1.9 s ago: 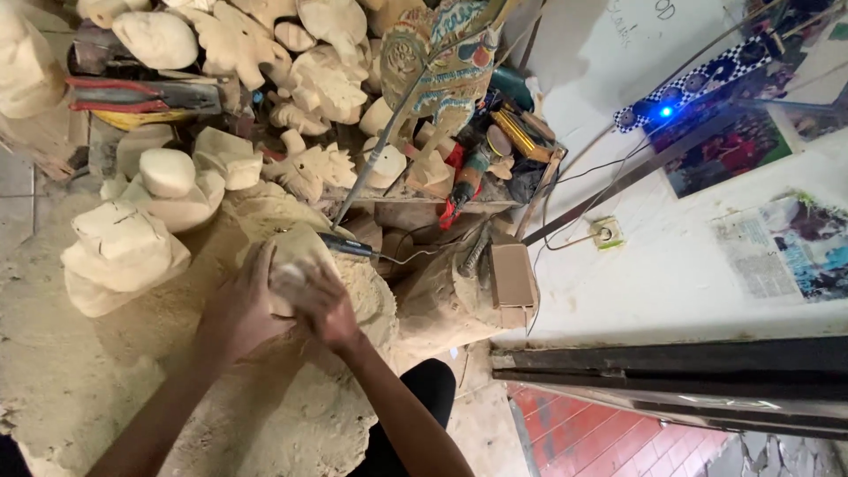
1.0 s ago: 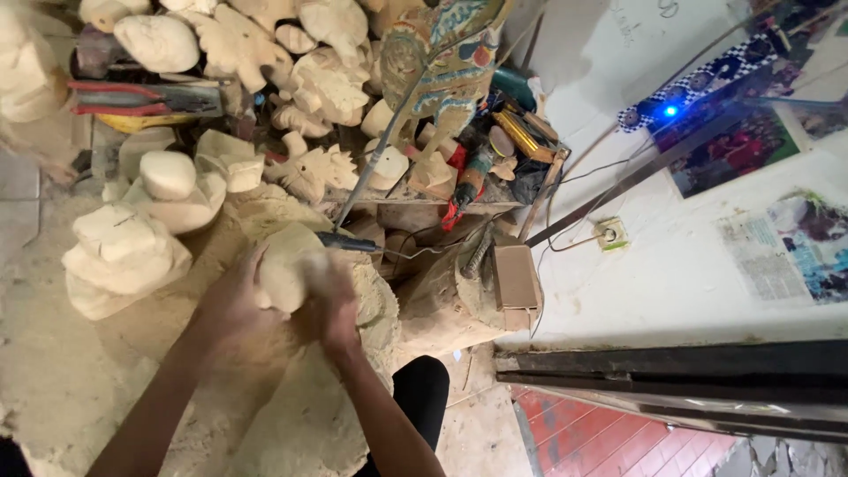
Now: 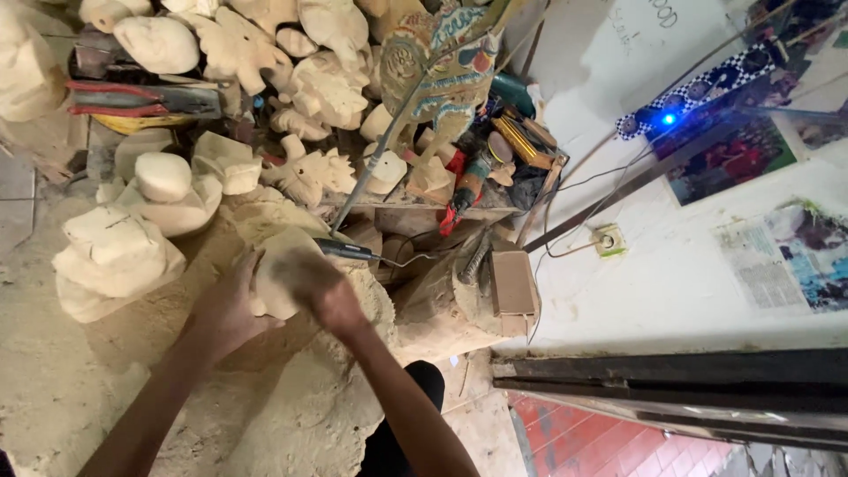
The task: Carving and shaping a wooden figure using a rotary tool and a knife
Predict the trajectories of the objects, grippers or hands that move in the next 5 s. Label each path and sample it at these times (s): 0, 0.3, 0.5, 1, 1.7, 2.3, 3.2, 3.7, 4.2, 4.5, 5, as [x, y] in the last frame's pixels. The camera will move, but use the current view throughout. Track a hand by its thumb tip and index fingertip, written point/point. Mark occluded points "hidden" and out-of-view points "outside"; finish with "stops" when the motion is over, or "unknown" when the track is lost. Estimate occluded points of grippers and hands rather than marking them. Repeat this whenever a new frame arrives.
small piece of sandpaper: hidden hidden hidden hidden [307, 253] [284, 259] [289, 261] [301, 250] [279, 268] [266, 281] [351, 260]
left hand: [287, 324]/[261, 249] [284, 326]/[261, 251] [288, 321]/[263, 248] [281, 323]/[262, 249] [285, 329]/[259, 251] [288, 327]/[269, 253] [286, 320]/[259, 256] [293, 319]/[261, 257] [291, 320]/[250, 276] [278, 325]/[255, 283] [298, 322]/[256, 254]
right hand: [288, 278]/[279, 274] [298, 264]/[294, 251] [275, 295]/[270, 289] [283, 285]/[277, 269] [286, 290]/[285, 267] [282, 283]/[276, 274] [290, 278]/[287, 263] [300, 265]/[298, 264] [291, 274]/[281, 256] [270, 307]/[259, 297] [347, 265]/[349, 252]

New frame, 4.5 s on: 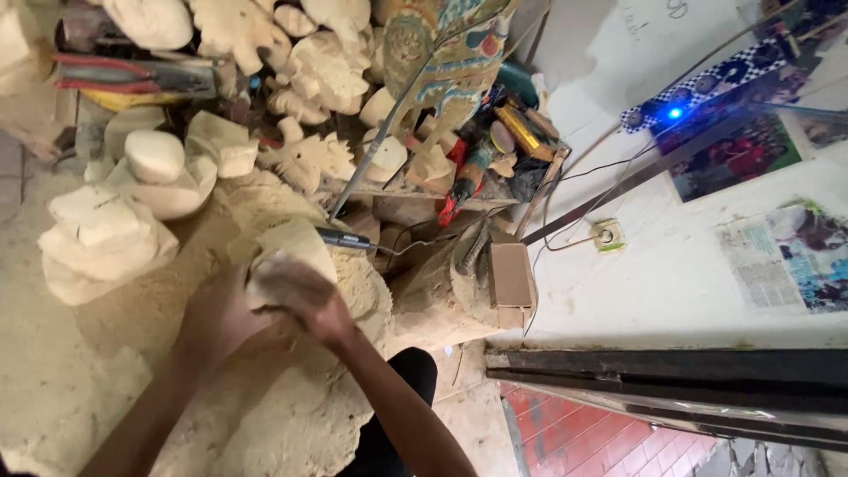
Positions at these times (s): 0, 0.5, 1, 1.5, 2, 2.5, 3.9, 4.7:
small piece of sandpaper: [269, 265] [356, 246] [306, 265] [345, 250] [299, 240] hidden hidden hidden
left hand: [281, 310]/[258, 267] [302, 308]/[259, 237] [281, 311]/[266, 230] [261, 306]/[249, 243] [275, 281]/[267, 220] [289, 271]/[273, 229] [307, 277]/[285, 201] [316, 276]/[287, 217]
right hand: [273, 292]/[263, 282] [351, 252]/[354, 238] [294, 282]/[285, 273] [343, 256]/[335, 251] [300, 266]/[296, 247] [307, 237]/[281, 239] [299, 255]/[291, 243] [308, 245]/[297, 238]

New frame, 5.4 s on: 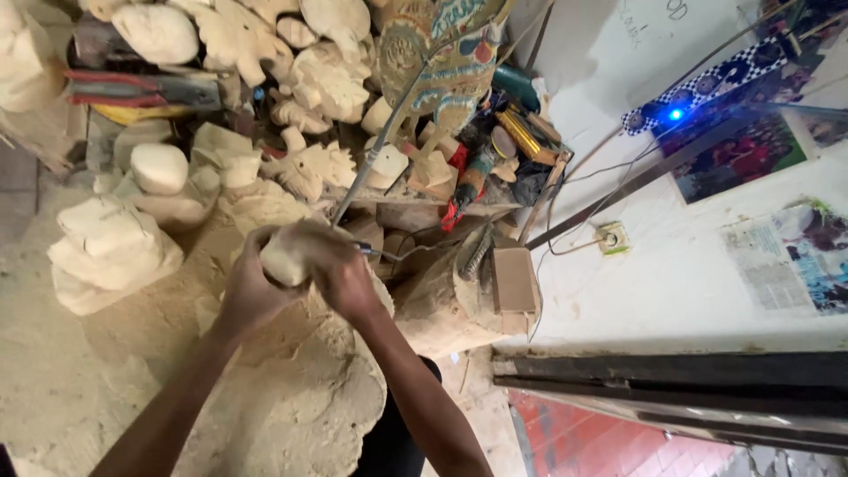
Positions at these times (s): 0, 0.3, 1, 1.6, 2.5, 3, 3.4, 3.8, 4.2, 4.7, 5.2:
pale carved wooden figure: [282, 260] [285, 259] [294, 262] [295, 261] [289, 253] [292, 255] [297, 250] [291, 252] [276, 260] [256, 277] [255, 288]
small piece of sandpaper: hidden [304, 242] [319, 240] [332, 239] [315, 251] [341, 261] [330, 250] [321, 246] [343, 254] [308, 261] [267, 277]
left hand: [317, 285]/[282, 233] [319, 287]/[289, 235] [308, 299]/[304, 244] [312, 298]/[303, 237] [310, 277]/[279, 225] [307, 279]/[281, 226] [311, 281]/[284, 227] [309, 279]/[291, 228] [294, 282]/[266, 228] [279, 291]/[225, 258] [256, 339]/[239, 263]
right hand: [295, 249]/[286, 239] [309, 261]/[298, 250] [312, 265]/[301, 256] [336, 238]/[325, 231] [319, 264]/[314, 248] [341, 269]/[336, 253] [332, 261]/[329, 245] [321, 259]/[317, 243] [343, 263]/[338, 250] [310, 278]/[300, 268] [263, 308]/[259, 290]

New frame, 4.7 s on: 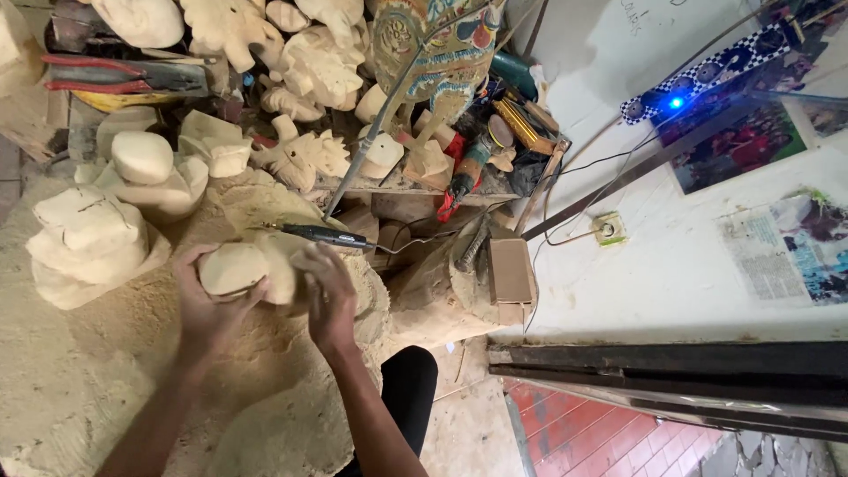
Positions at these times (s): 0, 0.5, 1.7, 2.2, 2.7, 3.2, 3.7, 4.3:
pale carved wooden figure: [252, 270] [251, 281] [277, 275] [273, 274] [276, 278] [284, 268] [281, 265] [272, 278]
small piece of sandpaper: [305, 254] [263, 270] [306, 255] [296, 263] [286, 272] [275, 281] [279, 281] hidden
left hand: [275, 285]/[219, 251] [252, 334]/[234, 256] [284, 321]/[244, 259] [283, 319]/[250, 249] [292, 330]/[248, 241] [278, 315]/[249, 244] [286, 318]/[253, 247] [286, 319]/[231, 238]
right hand: [306, 271]/[296, 262] [258, 301]/[255, 283] [302, 277]/[296, 264] [281, 283]/[277, 273] [276, 282]/[270, 272] [264, 309]/[260, 298] [280, 300]/[269, 290] [268, 263]/[268, 256]

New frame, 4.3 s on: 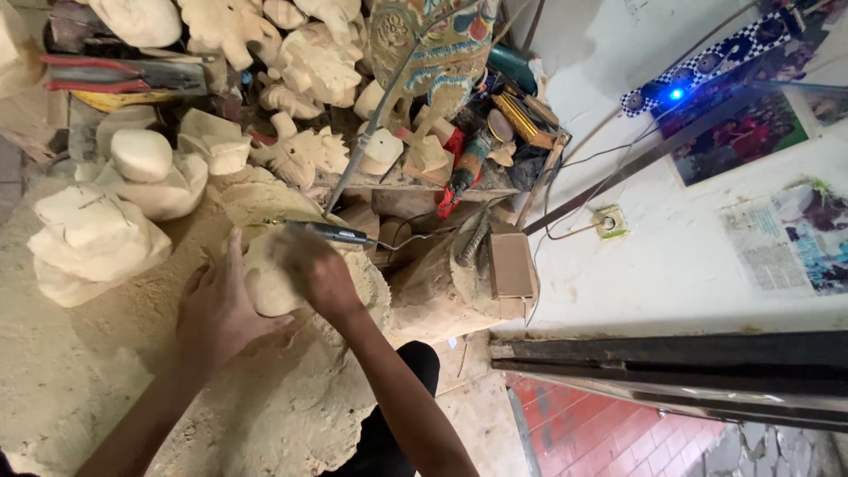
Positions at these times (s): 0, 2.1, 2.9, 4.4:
pale carved wooden figure: [273, 274] [262, 256] [271, 267] [268, 267]
left hand: [287, 315]/[232, 235] [268, 296]/[241, 235] [282, 313]/[232, 235] [281, 318]/[224, 232]
right hand: [269, 260]/[269, 253] [286, 280]/[280, 267] [261, 275]/[265, 274] [276, 265]/[275, 258]

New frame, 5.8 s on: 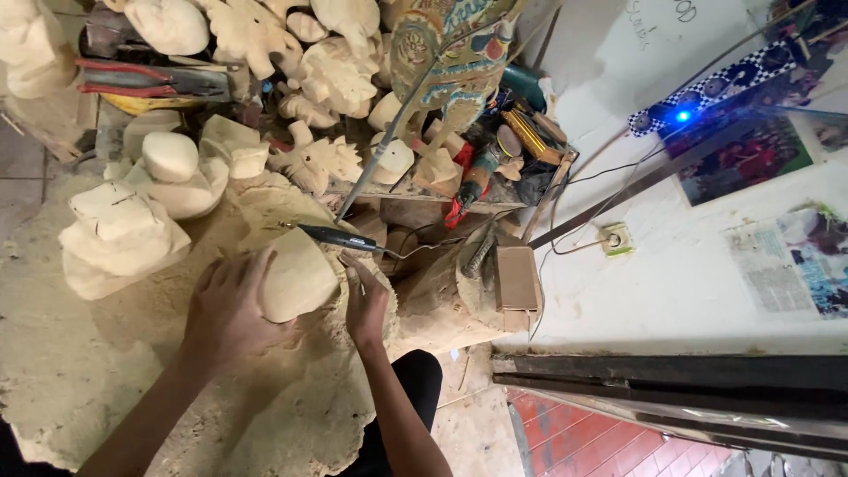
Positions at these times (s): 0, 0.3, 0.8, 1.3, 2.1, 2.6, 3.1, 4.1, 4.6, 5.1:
pale carved wooden figure: [294, 276] [299, 256] [300, 255] [290, 246] [291, 256] [297, 263] [313, 256] [305, 260] [297, 264] [291, 255]
small piece of sandpaper: [347, 261] [352, 260] [330, 263] [304, 270] [322, 242] [305, 250] [289, 256] [331, 242] hidden hidden
left hand: [290, 318]/[272, 246] [288, 308]/[279, 221] [308, 314]/[273, 220] [312, 277]/[267, 221] [297, 290]/[276, 224] [311, 291]/[289, 228] [317, 298]/[294, 236] [306, 300]/[296, 229] [305, 307]/[288, 234] [301, 299]/[279, 226]
right hand: [349, 268]/[340, 254] [352, 256]/[339, 241] [329, 275]/[321, 253] [304, 283]/[295, 261] [319, 254]/[304, 258] [313, 258]/[302, 249] [304, 277]/[296, 260] [330, 259]/[315, 253] [319, 255]/[305, 242] [296, 285]/[287, 270]

